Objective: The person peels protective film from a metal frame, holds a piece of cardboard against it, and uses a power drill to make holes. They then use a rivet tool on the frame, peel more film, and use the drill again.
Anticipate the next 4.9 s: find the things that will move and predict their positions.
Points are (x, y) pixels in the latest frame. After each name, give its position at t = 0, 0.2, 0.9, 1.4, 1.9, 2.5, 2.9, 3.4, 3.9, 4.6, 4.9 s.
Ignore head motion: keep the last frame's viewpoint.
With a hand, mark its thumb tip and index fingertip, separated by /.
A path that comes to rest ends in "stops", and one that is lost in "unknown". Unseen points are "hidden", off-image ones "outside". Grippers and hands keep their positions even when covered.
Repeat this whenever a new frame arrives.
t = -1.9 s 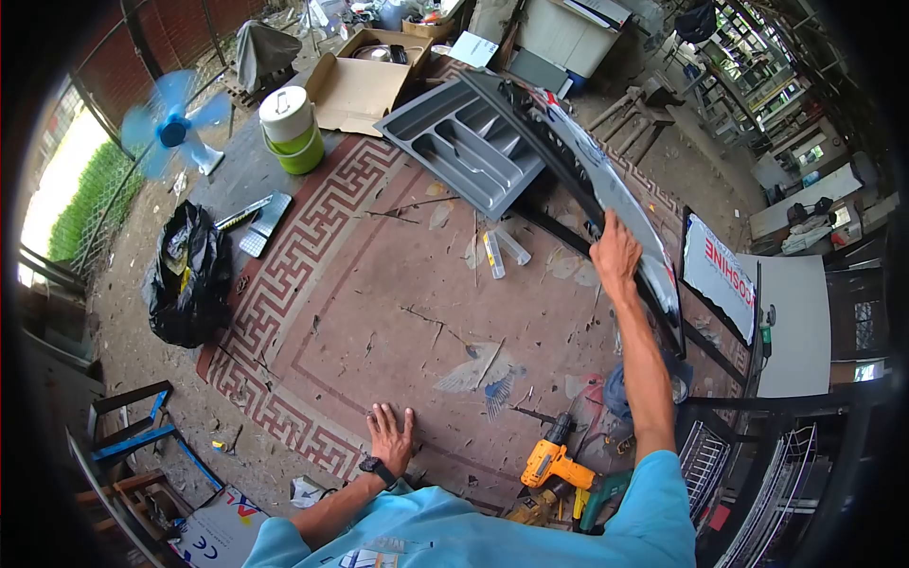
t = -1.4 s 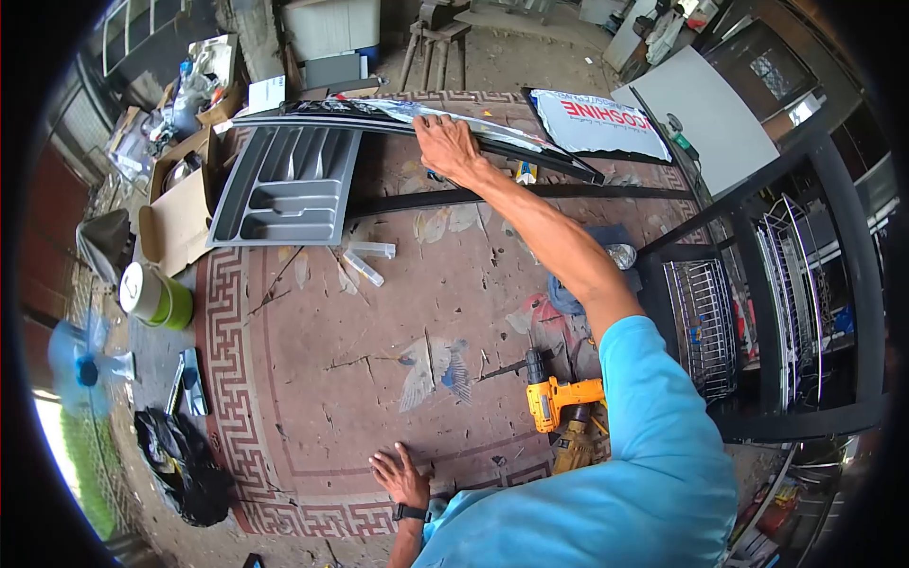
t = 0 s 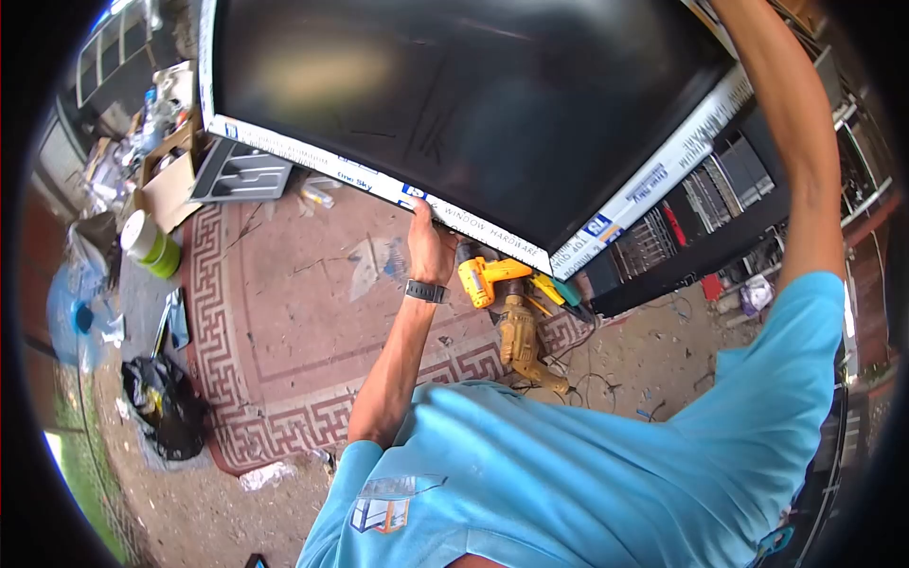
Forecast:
black framed panel with protective film: hidden (470, 135) (236, 177) (296, 243) (277, 282) (240, 384) (211, 377) (179, 400) (200, 394) (175, 389) (178, 401)

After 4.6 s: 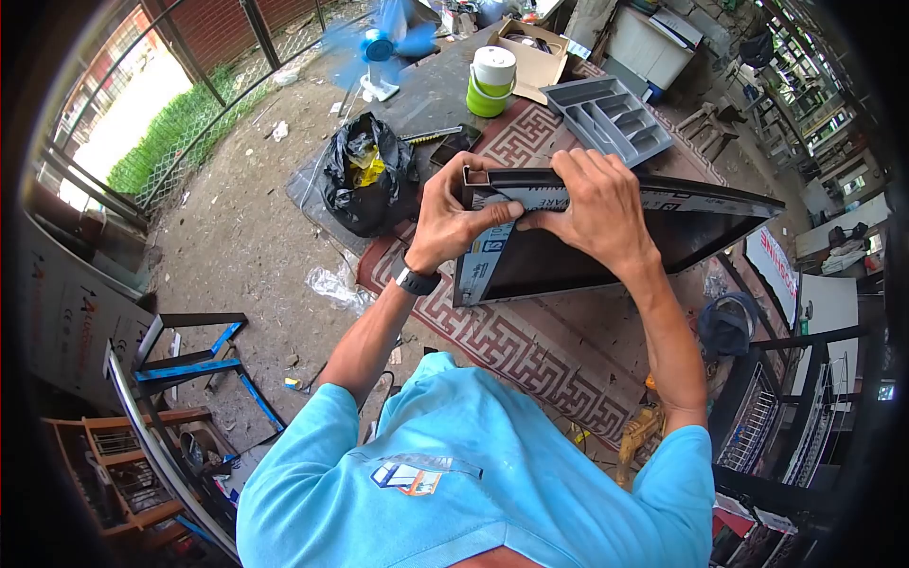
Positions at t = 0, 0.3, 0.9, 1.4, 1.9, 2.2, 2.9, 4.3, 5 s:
black framed panel with protective film: (604, 239) (592, 245) (668, 257) (651, 236) (628, 220) (635, 219) (643, 227) (621, 276) (621, 276)
blue snack wrapper: (739, 432) (739, 432) (739, 432) (739, 432) (739, 432) (734, 436) (734, 436) (511, 188) (473, 212)
left hand: (522, 212)/(500, 175) (514, 206)/(487, 185) (491, 173)/(476, 185) (476, 170)/(452, 142) (430, 166)/(418, 163) (447, 168)/(428, 165) (461, 171)/(443, 167) (474, 152)/(480, 148) (477, 165)/(480, 173)
right hand: (535, 213)/(560, 172) (524, 214)/(564, 178) (542, 240)/(568, 206) (756, 413)/(761, 411) (742, 425)/(742, 428) (743, 432)/(743, 433) (743, 434)/(742, 437) (535, 162)/(529, 151) (556, 129)/(552, 138)

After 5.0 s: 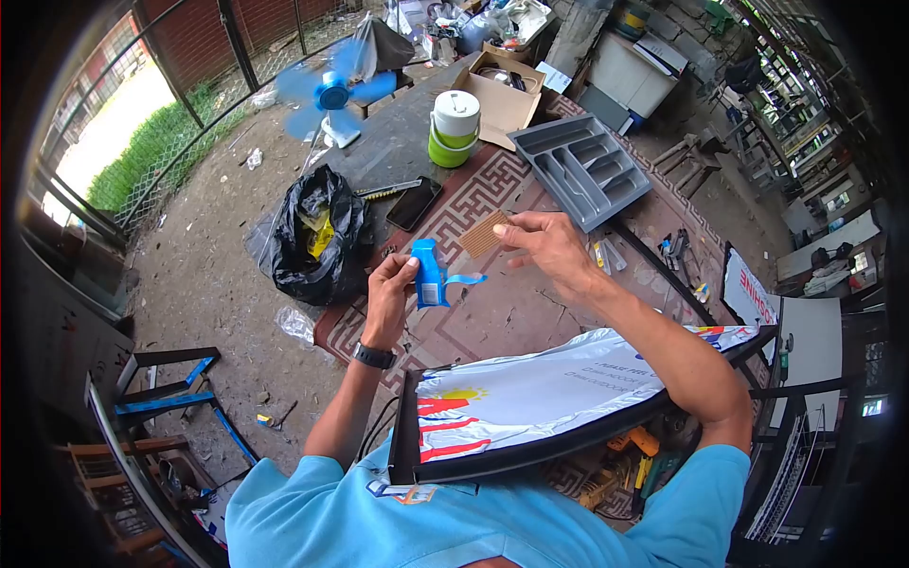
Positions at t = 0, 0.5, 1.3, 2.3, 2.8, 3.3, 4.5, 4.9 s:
black framed panel with protective film: (554, 402) (554, 402) (553, 406) (528, 346) (534, 329) (450, 327) (536, 384) (536, 364)
blue snack wrapper: (430, 274) (308, 434) stops
brown wafer biscuit: (483, 234) (472, 236) hidden (280, 397) (334, 255) (331, 271) (347, 292) (338, 301)
left hand: (414, 261)/(418, 268) (278, 341)/(269, 336) (436, 557)/outside (290, 408)/(289, 388) (340, 258)/(358, 260) (332, 279)/(348, 271) (340, 303)/(364, 286) (344, 315)/(365, 307)
right hand: (499, 228)/(496, 232) (494, 226)/(489, 230) (662, 407)/(656, 382) (619, 261)/(617, 255) (405, 319)/(415, 271) (410, 341)/(438, 285) (672, 324)/(663, 327) (664, 288)/(657, 293)

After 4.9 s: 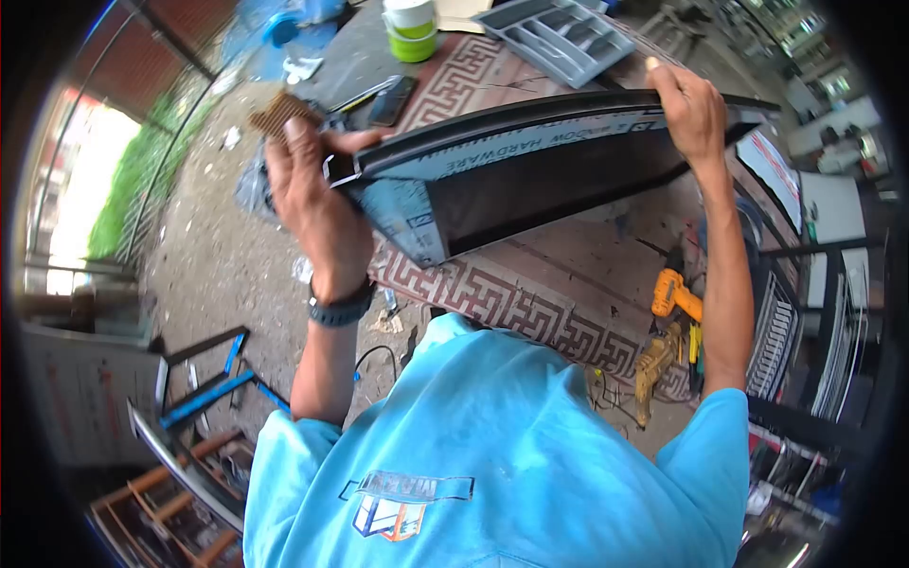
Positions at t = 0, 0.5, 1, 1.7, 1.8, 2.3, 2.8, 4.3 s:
black framed panel with protective film: (540, 170) (596, 200) (552, 139) (546, 146) (526, 144) (567, 153) (601, 189) (426, 133)
green power drill: (710, 341) (710, 341) (710, 341) (725, 341) (728, 359) (644, 464) (659, 423) (570, 294)
brown wafer biscuit: (281, 115) (271, 123) (209, 137) (228, 105) (230, 106) (241, 110) (271, 100) (305, 125)
left hand: (288, 124)/(315, 120) (277, 129)/(291, 127) (268, 144)/(250, 122) (276, 124)/(253, 96) (239, 121)/(229, 111) (246, 111)/(272, 111) (286, 110)/(306, 109) (306, 132)/(316, 125)
right hand: (657, 62)/(656, 82) (661, 64)/(655, 66) (670, 309)/(680, 294) (715, 357)/(737, 339) (718, 376)/(738, 356) (633, 475)/(662, 462) (666, 461)/(676, 407) (368, 179)/(376, 110)

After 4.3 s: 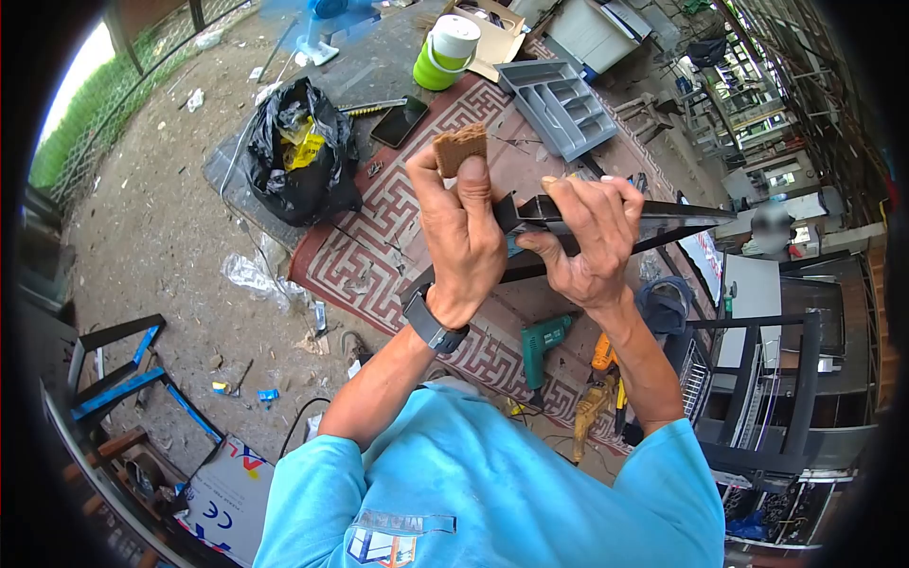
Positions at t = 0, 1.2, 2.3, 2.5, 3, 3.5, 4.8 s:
black framed panel with protective film: (611, 231) (570, 298) (565, 304) (565, 305) (564, 301) (561, 291) (529, 314)
brown wafer biscuit: (459, 149) (394, 405) (383, 405) (384, 402) (384, 406) (383, 409) (386, 436)
left hand: (472, 161)/(459, 152) (401, 408)/(399, 402) (386, 409)/(388, 405) (389, 406)/(390, 401) (389, 410)/(390, 407) (391, 413)/(392, 410) (390, 440)/(384, 435)
right hand: (521, 238)/(552, 180) (565, 205)/(574, 155) (563, 208)/(572, 157) (564, 210)/(574, 162) (560, 206)/(571, 152) (559, 191)/(565, 138) (550, 216)/(577, 168)

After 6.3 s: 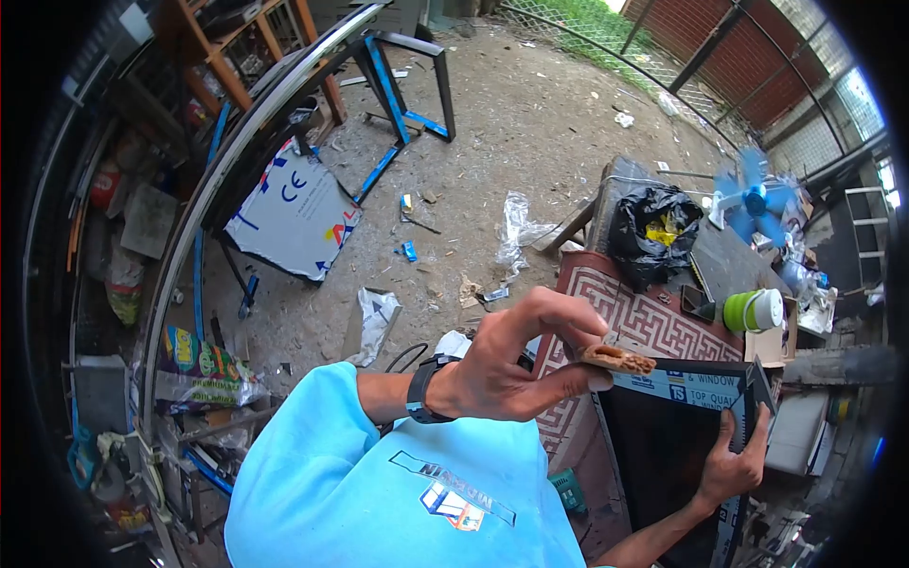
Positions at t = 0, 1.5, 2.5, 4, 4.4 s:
black framed panel with protective film: (675, 461) (727, 482) (771, 427) (771, 421) (772, 417)
green power drill: (568, 490) (586, 500) outside (834, 450) (835, 453)
left hand: (593, 386)/(597, 325) (728, 403)/(755, 381) (725, 380)/(761, 415) (720, 388)/(752, 402) (722, 389)/(754, 402)
right hand: (734, 413)/(769, 404) (551, 479)/(568, 511) unknown

